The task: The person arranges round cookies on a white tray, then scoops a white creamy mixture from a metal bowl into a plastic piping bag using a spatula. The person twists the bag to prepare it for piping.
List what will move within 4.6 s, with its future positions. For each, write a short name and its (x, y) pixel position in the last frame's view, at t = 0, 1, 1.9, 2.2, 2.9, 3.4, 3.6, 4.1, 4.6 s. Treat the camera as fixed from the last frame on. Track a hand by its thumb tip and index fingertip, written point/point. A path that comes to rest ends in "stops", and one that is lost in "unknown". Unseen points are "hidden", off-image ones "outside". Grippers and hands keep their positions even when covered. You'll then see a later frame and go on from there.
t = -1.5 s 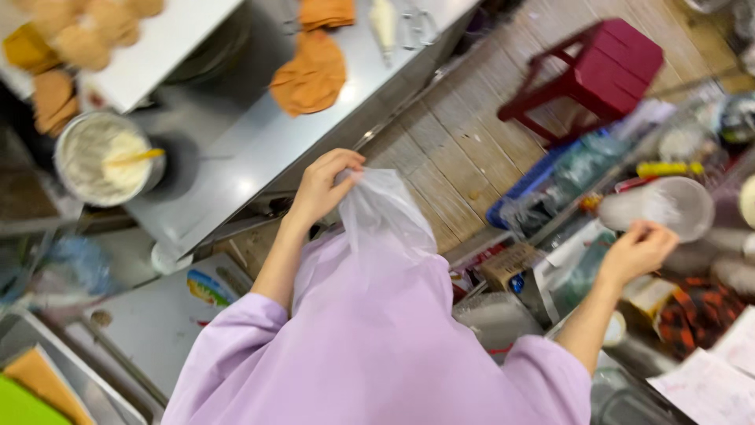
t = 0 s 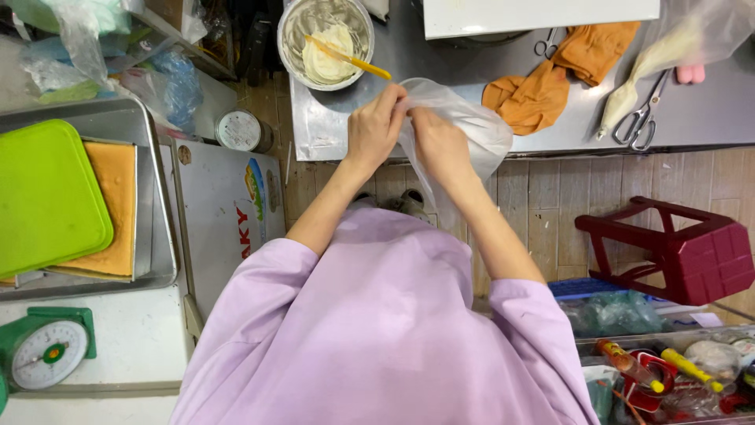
clear plastic piping bag: (460, 136) (527, 222) (526, 213) (529, 214) (518, 147) (502, 136) (477, 125) (465, 87) (458, 118)
tall clear plastic cup: hidden (464, 107) (472, 102) (472, 102) (472, 102) (472, 102) (472, 102) (470, 81) (460, 111)
shallow clear plastic container: hidden (460, 105) (474, 90) (454, 89) (364, 129) (367, 121) stops
left hand: (405, 98)/(401, 93) (457, 143)/(467, 60) (474, 129)/(478, 38) (462, 133)/(464, 17) (374, 163)/(372, 104) (474, 181)/(493, 162) (486, 130)/(483, 108) (459, 137)/(457, 74) (457, 131)/(461, 108)
right hand: (418, 128)/(415, 116) (507, 177)/(511, 163) (500, 177)/(499, 166) (504, 170)/(506, 156) (465, 145)/(463, 124) (449, 124)/(448, 110) (452, 133)/(449, 122) (467, 137)/(494, 92) (456, 134)/(484, 99)

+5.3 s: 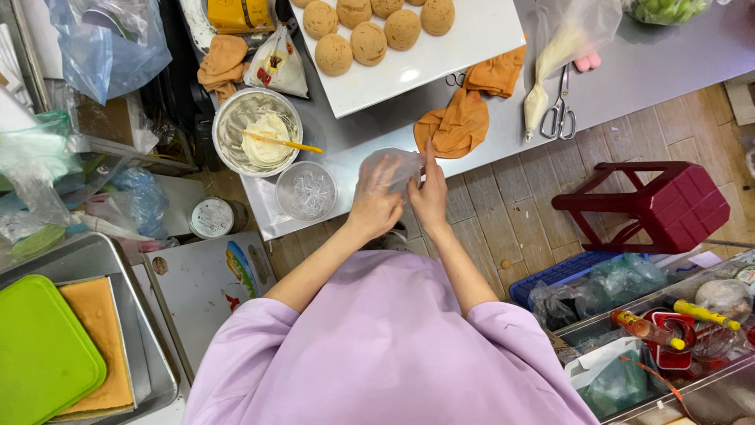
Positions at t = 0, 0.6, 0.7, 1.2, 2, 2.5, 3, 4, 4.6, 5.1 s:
clear plastic piping bag: (392, 172) (400, 175) (400, 175) (396, 188) (396, 177) (396, 174) (399, 178) (404, 174) (397, 170) (385, 171)
tall clear plastic cup: (392, 176) (394, 177) (394, 178) (396, 191) (396, 184) (396, 179) (398, 182) (405, 175) (400, 175) (386, 172)
left hand: (399, 205)/(394, 200) (395, 172)/(392, 142) (395, 170)/(392, 142) (380, 158)/(391, 155) (408, 196)/(403, 196) (405, 208)/(407, 204) (402, 201)/(409, 188) (386, 206)/(372, 175) (404, 185)/(403, 180) (314, 176)/(306, 162)
right hand: (413, 180)/(433, 140) (417, 189)/(417, 149) (416, 191)/(417, 150) (422, 185)/(415, 161) (424, 174)/(420, 162) (433, 163)/(431, 176) (435, 175)/(429, 181) (426, 168)/(426, 150) (423, 169)/(417, 151) (411, 165)/(413, 144)

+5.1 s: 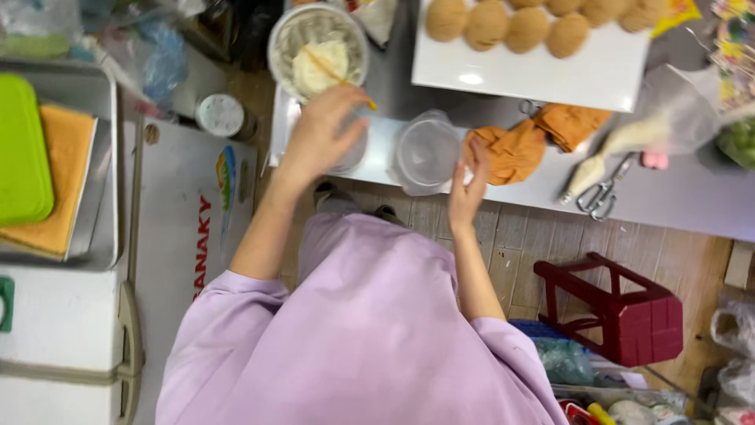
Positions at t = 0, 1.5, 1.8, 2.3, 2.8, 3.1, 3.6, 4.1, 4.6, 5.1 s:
metal mixing bowl: (317, 53) (194, 26) (211, 37) (266, 104) (240, 141) (246, 147) (294, 154) (346, 187) (364, 163) (354, 140)
yellow spatula: (336, 76) (317, 46) (316, 116) (395, 145) (469, 171) (470, 166) (446, 143) (428, 152) (375, 178) (405, 152)
left hand: (364, 124)/(363, 105) (157, 18)/(168, 35) (183, 66)/(190, 88) (229, 134)/(244, 142) (193, 166)/(216, 169) (197, 168)/(218, 175) (241, 157)/(253, 164) (319, 191)/(308, 205) (340, 208)/(330, 215) (300, 159)/(310, 165)
right hand: (457, 161)/(469, 142) (330, 90)/(332, 82) (323, 137)/(320, 144) (402, 178)/(390, 179) (465, 213)/(468, 206) (467, 213)/(469, 205) (458, 199)/(468, 185) (455, 186)/(453, 176) (391, 209)/(391, 206) (417, 197)/(414, 199)

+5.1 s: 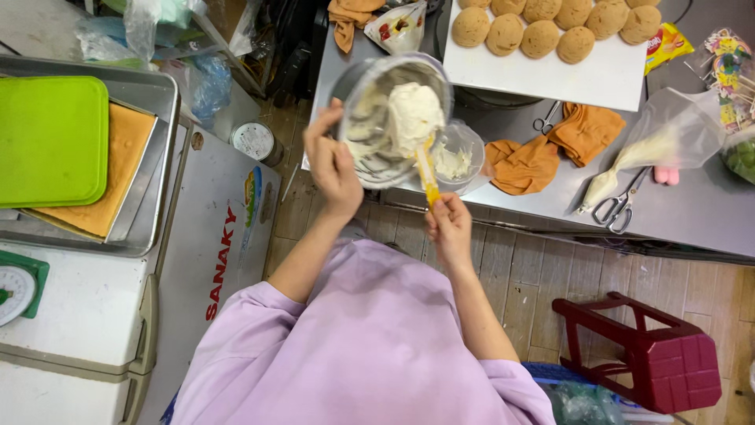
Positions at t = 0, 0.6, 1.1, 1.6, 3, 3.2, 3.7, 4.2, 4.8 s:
metal mixing bowl: (390, 120) (341, 112) (367, 117) (398, 151) (399, 123) (390, 113) (386, 109) (395, 102) (291, 74)
yellow spatula: (425, 163) (475, 185) (488, 166) (429, 133) (414, 125) (381, 157) (434, 107) (388, 201) (465, 170)
left hand: (339, 142)/(346, 152) (287, 132)/(298, 144) (312, 123)/(320, 136) (344, 133)/(340, 150) (336, 123)/(340, 136) (333, 124)/(340, 133) (333, 131)/(332, 142) (378, 160)/(379, 146) (252, 78)/(248, 69)
right hand: (437, 200)/(434, 203) (487, 224)/(491, 214) (498, 210)/(502, 197) (486, 170)/(479, 155) (448, 184)/(443, 159) (415, 202)/(411, 176) (472, 170)/(469, 148) (400, 201)/(386, 209) (478, 224)/(481, 204)

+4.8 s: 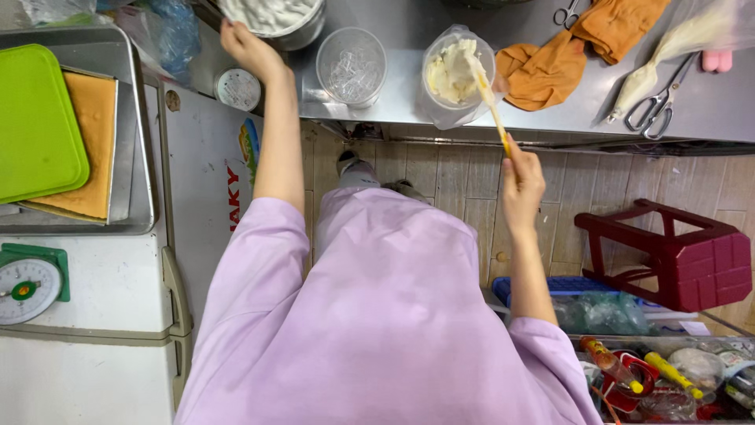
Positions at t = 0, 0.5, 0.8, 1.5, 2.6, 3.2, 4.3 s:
clear plastic piping bag: (458, 76) (458, 76) (458, 76) (472, 74) (471, 88) (465, 106) (466, 94)
tall clear plastic cup: (458, 74) (458, 74) (458, 74) (458, 74) (473, 88) (466, 105) (467, 93)
metal mixing bowl: (274, 9) (314, 9) (311, 15) stops
yellow spatula: (488, 99) (474, 117) (473, 119) (490, 162) (540, 91) (489, 73) (509, 94)
left hand: (230, 20)/(224, 10) (264, 24)/(276, 29) (360, 88)/(374, 94) (439, 59)/(432, 61) (438, 82)/(435, 87) (437, 85)/(434, 90) (448, 60)/(443, 59)
right hand: (507, 159)/(510, 137) (489, 168)/(491, 147) (486, 169)/(489, 148) (504, 217)/(501, 195) (534, 143)/(545, 120) (506, 118)/(507, 109) (535, 121)/(533, 127)

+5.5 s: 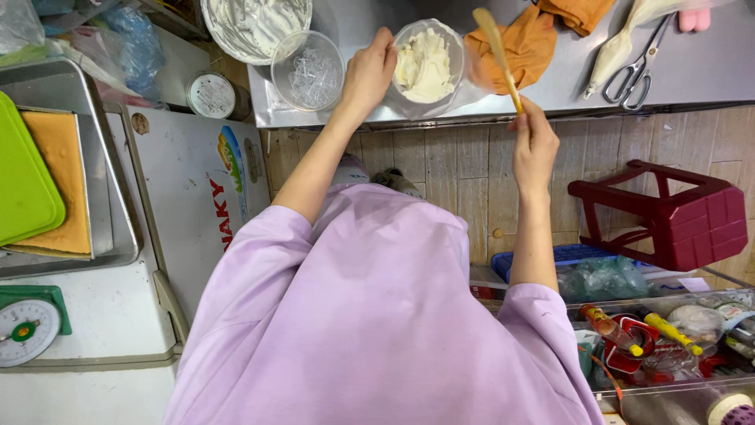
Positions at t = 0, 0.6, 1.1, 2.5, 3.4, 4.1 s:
metal mixing bowl: (257, 19) (257, 19) (257, 19) outside outside outside
yellow spatula: (503, 65) (525, 124) (500, 96) (217, 28) (192, 10) (181, 33)
left hand: (393, 47)/(388, 46) (356, 58)/(353, 45) (217, 48)/(231, 54) outside outside outside
right hand: (521, 117)/(520, 99) (516, 169)/(522, 151) (486, 144)/(491, 127) (252, 43)/(262, 43) (255, 53)/(217, 22) (227, 30)/(227, 22)

